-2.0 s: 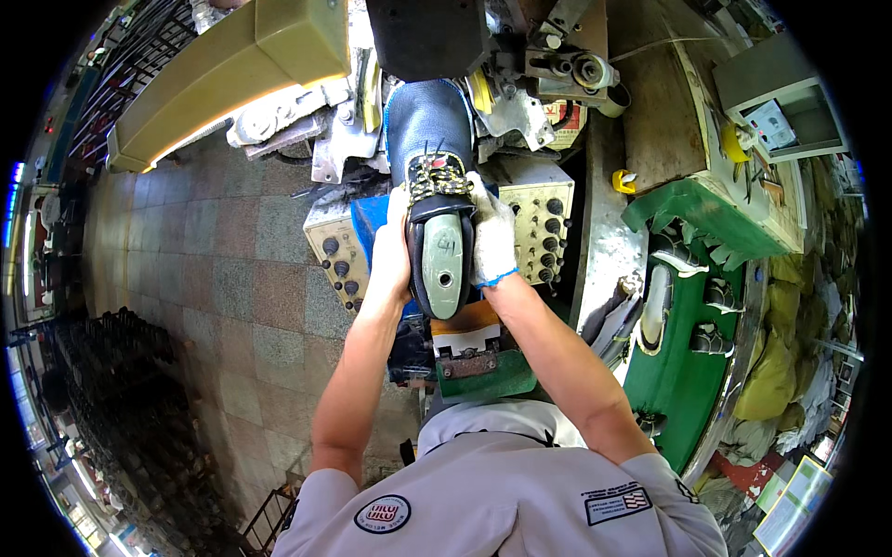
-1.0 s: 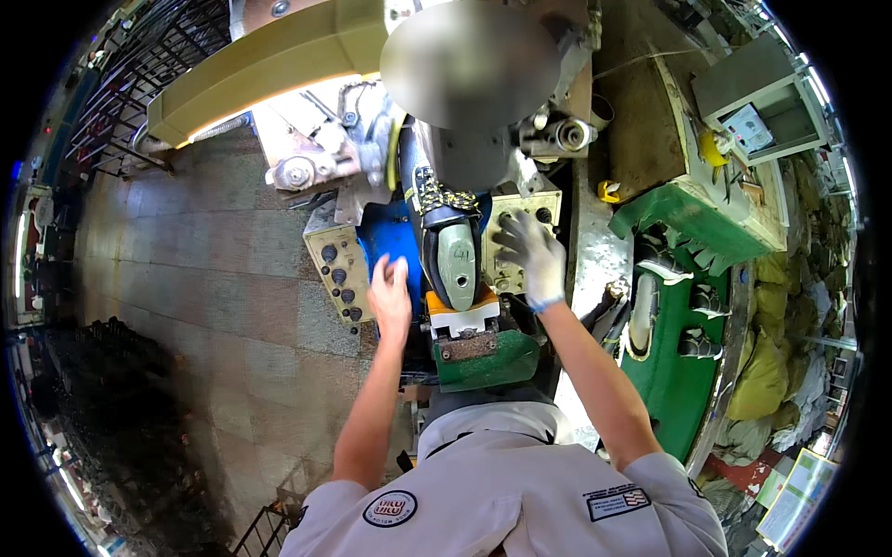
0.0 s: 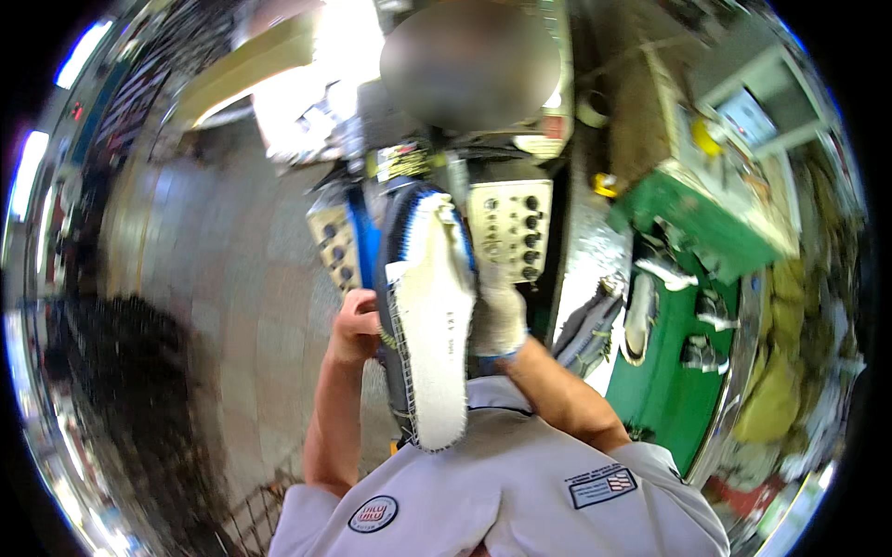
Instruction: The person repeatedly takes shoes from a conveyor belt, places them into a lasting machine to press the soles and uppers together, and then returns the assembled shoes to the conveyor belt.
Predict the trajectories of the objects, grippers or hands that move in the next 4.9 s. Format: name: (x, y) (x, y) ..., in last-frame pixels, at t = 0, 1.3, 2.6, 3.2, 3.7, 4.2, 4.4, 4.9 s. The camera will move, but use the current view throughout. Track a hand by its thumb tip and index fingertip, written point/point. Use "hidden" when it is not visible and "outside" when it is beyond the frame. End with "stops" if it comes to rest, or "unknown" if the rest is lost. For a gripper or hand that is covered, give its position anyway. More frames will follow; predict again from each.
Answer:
black shoe with yellow laces on a last: (425, 313) (632, 424) stops
black shoe with yellow laces on a last: (702, 355) (709, 359) (457, 212) (407, 172) (398, 169) (406, 168) (405, 170) (404, 187)
left hand: (380, 317)/(400, 300) (561, 337)/(554, 328) (411, 183)/(403, 170) (380, 189)/(410, 189) (367, 177)/(398, 183) (382, 179)/(410, 180) (384, 179)/(410, 176) (377, 239)/(377, 237)
right hand: (491, 261)/(445, 244) (692, 354)/(685, 372) (487, 211)/(478, 198) (439, 170)/(434, 160) (430, 172)/(422, 170) (438, 172)/(431, 171) (439, 170)/(429, 175) (496, 187)/(488, 181)

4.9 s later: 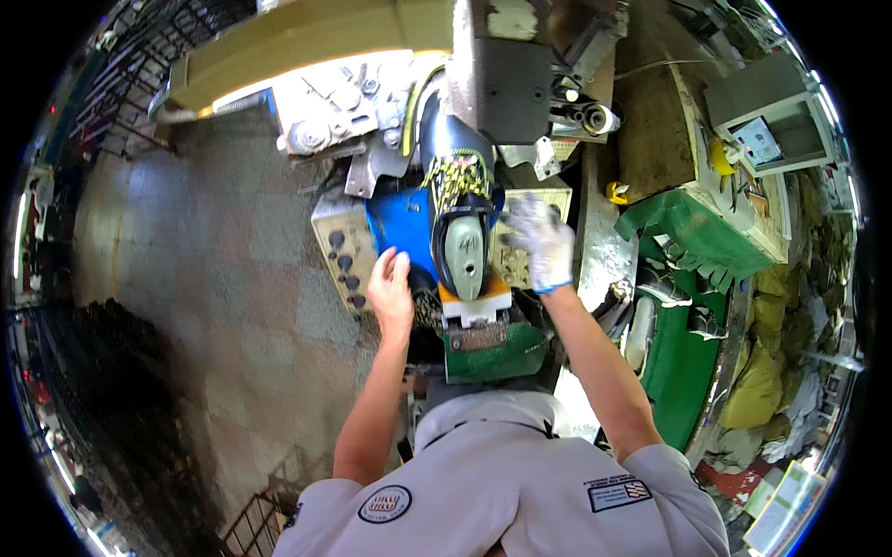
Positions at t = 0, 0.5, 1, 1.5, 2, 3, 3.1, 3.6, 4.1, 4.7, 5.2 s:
black shoe with yellow laces on a last: (425, 304) (417, 298) (403, 370) (643, 357) (656, 396) (648, 403) stops
black shoe with yellow laces on a last: (707, 323) (707, 323) (707, 323) (707, 323) (707, 323) (670, 326) (656, 314) (513, 253) (462, 188) (459, 180) (464, 180)
left hand: (402, 255)/(398, 250) (444, 310)/(425, 307) (371, 403)/(379, 347) (593, 309)/(587, 296) (583, 327)/(576, 320) (662, 291)/(651, 279) (659, 266)/(647, 256) (444, 213)/(431, 196) (416, 199)/(433, 189) (404, 193)/(430, 187) (421, 199)/(444, 189)
right hand: (540, 205)/(525, 195) (586, 271)/(576, 261) (582, 320)/(536, 269) (654, 318)/(642, 309) (677, 357)/(675, 369) (658, 331)/(651, 315) (657, 319)/(644, 307) (534, 243)/(511, 231) (487, 180)/(472, 175) (477, 176)/(490, 151) (484, 178)/(473, 176)

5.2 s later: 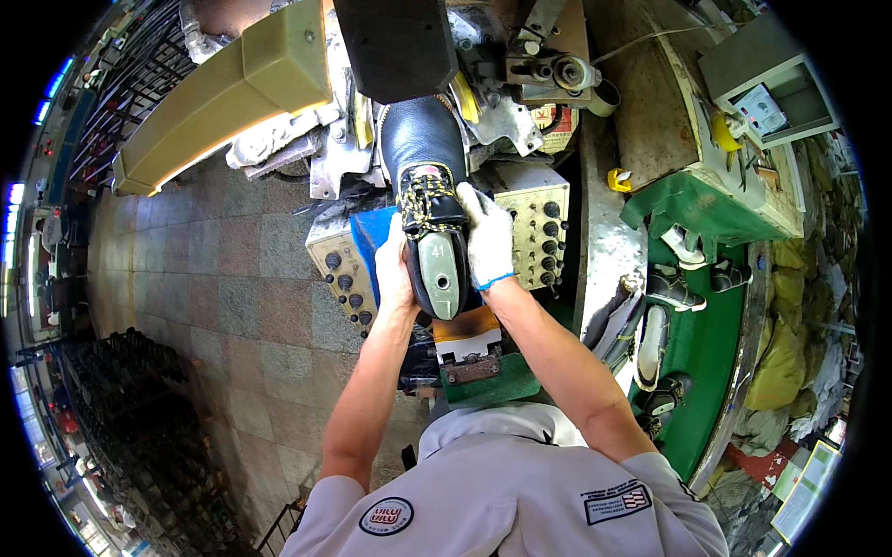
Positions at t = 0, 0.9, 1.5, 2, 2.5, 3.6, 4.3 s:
black shoe with yellow laces on a last: hidden hidden (428, 291) (449, 297) (582, 329) (684, 447) (684, 447)
black shoe with yellow laces on a last: (675, 292) (675, 292) (675, 292) (675, 292) (675, 292) (676, 297) (525, 287)
left hand: (397, 221)/(421, 206) (392, 247)/(403, 244) (448, 307)/(409, 308) (469, 405)/(395, 367) (652, 322)/(643, 313) (596, 344)/(590, 337) (470, 234)/(462, 244)
right hand: (461, 190)/(452, 188) (499, 205)/(496, 194) (584, 291)/(586, 275) (466, 387)/(463, 312) (679, 333)/(663, 305) (686, 303)/(681, 297) (554, 268)/(536, 263)

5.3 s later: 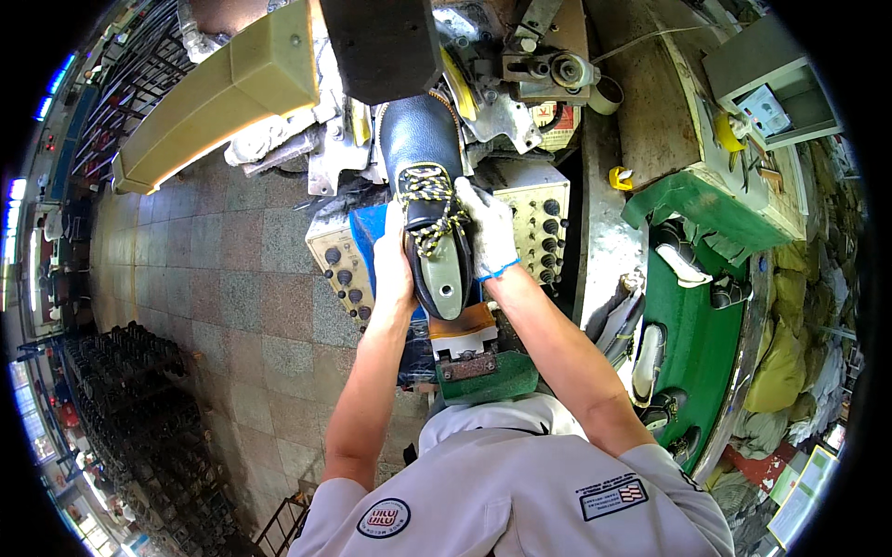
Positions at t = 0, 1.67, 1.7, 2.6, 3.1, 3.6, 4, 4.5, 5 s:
black shoe with yellow laces on a last: hidden (426, 292) (423, 293) (582, 338) (655, 429) (661, 411) (661, 411) (661, 411) hidden
black shoe with yellow laces on a last: (428, 202) (432, 224) stops
black shoe with yellow laces on a last: (648, 365) (648, 365) (648, 365) (648, 365) (648, 365) (655, 377) (694, 382) (594, 308) (494, 270)
left hand: (389, 209)/(420, 205) (444, 320)/(416, 311) (443, 323)/(413, 314) (600, 328)/(591, 307) (608, 370)/(598, 357) (621, 376)/(621, 358) (673, 389)/(707, 374) (589, 296)/(564, 313) (433, 234)/(436, 226)
right hand: (460, 184)/(447, 182) (593, 285)/(583, 269) (592, 286)/(582, 270) (649, 323)/(632, 288) (690, 398)/(704, 400) (652, 380)/(657, 370) (712, 380)/(684, 367) (644, 291)/(608, 272) (542, 245)/(500, 243)

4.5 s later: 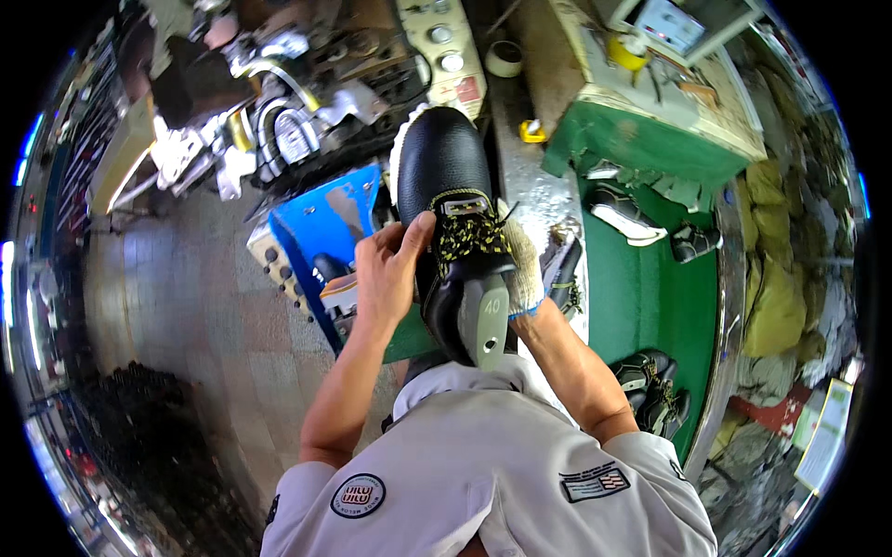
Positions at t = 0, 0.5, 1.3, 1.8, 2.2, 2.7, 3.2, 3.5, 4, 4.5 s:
black shoe with yellow laces on a last: (453, 234) (366, 223) (318, 181) (316, 182) (312, 179) (314, 178) (323, 178) (326, 179) (336, 176) (336, 176)
left hand: (421, 216)/(423, 245) (309, 203)/(317, 197) (287, 183)/(295, 180) (280, 184)/(313, 178) (274, 178)/(313, 181) (277, 178)/(313, 177) (285, 178)/(320, 182) (285, 179)/(324, 181) (349, 289)/(335, 291) (373, 284)/(358, 285)
right hand: (506, 206)/(462, 198) (395, 189)/(365, 198) (336, 153)/(338, 148) (336, 159)/(332, 168) (337, 161)/(326, 177) (337, 156)/(331, 174) (346, 156)/(344, 182) (347, 152)/(349, 181) (492, 197)/(469, 191) (491, 225)/(485, 222)

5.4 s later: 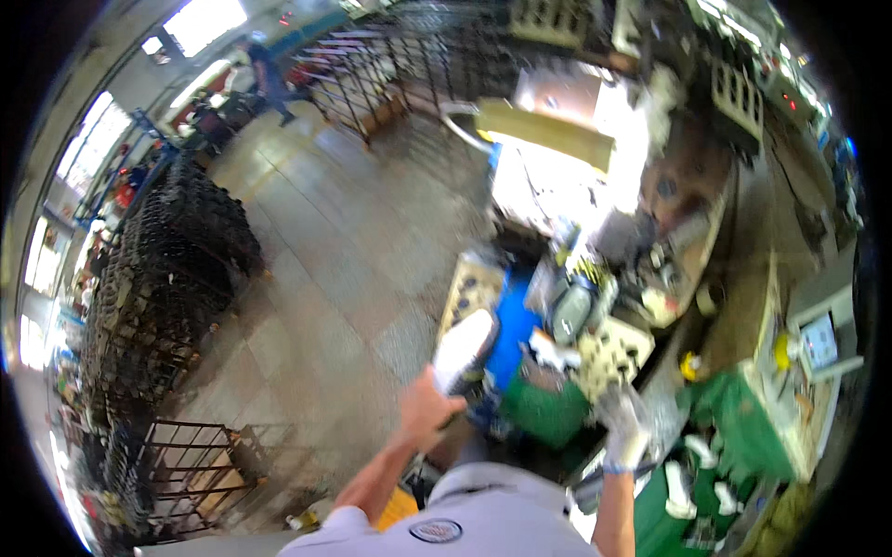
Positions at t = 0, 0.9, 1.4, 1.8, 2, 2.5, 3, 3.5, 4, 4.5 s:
black shoe with yellow laces on a last: (461, 355) outside outside outside outside hidden hidden hidden hidden hidden
black shoe with yellow laces on a last: (679, 490) (679, 490) (672, 481) (681, 483) (692, 469) (602, 355) (583, 287) (577, 281) (575, 287) (572, 295)
left hand: (463, 403)/(437, 381) (620, 457)/(625, 440) (602, 469)/(606, 455) (582, 467)/(584, 453) (616, 435)/(616, 422) (580, 324)/(576, 319) (555, 266)/(549, 252) (555, 262)/(575, 284) (554, 267)/(570, 288) (557, 272)/(572, 288)
right hand: (628, 399)/(627, 385) (637, 543)/(628, 550) (672, 471)/(656, 482) (685, 480)/(682, 474) (687, 494)/(690, 465) (629, 368)/(613, 350) (607, 291)/(605, 275) (603, 282)/(601, 274) (600, 291)/(589, 285) (595, 297)/(583, 296)

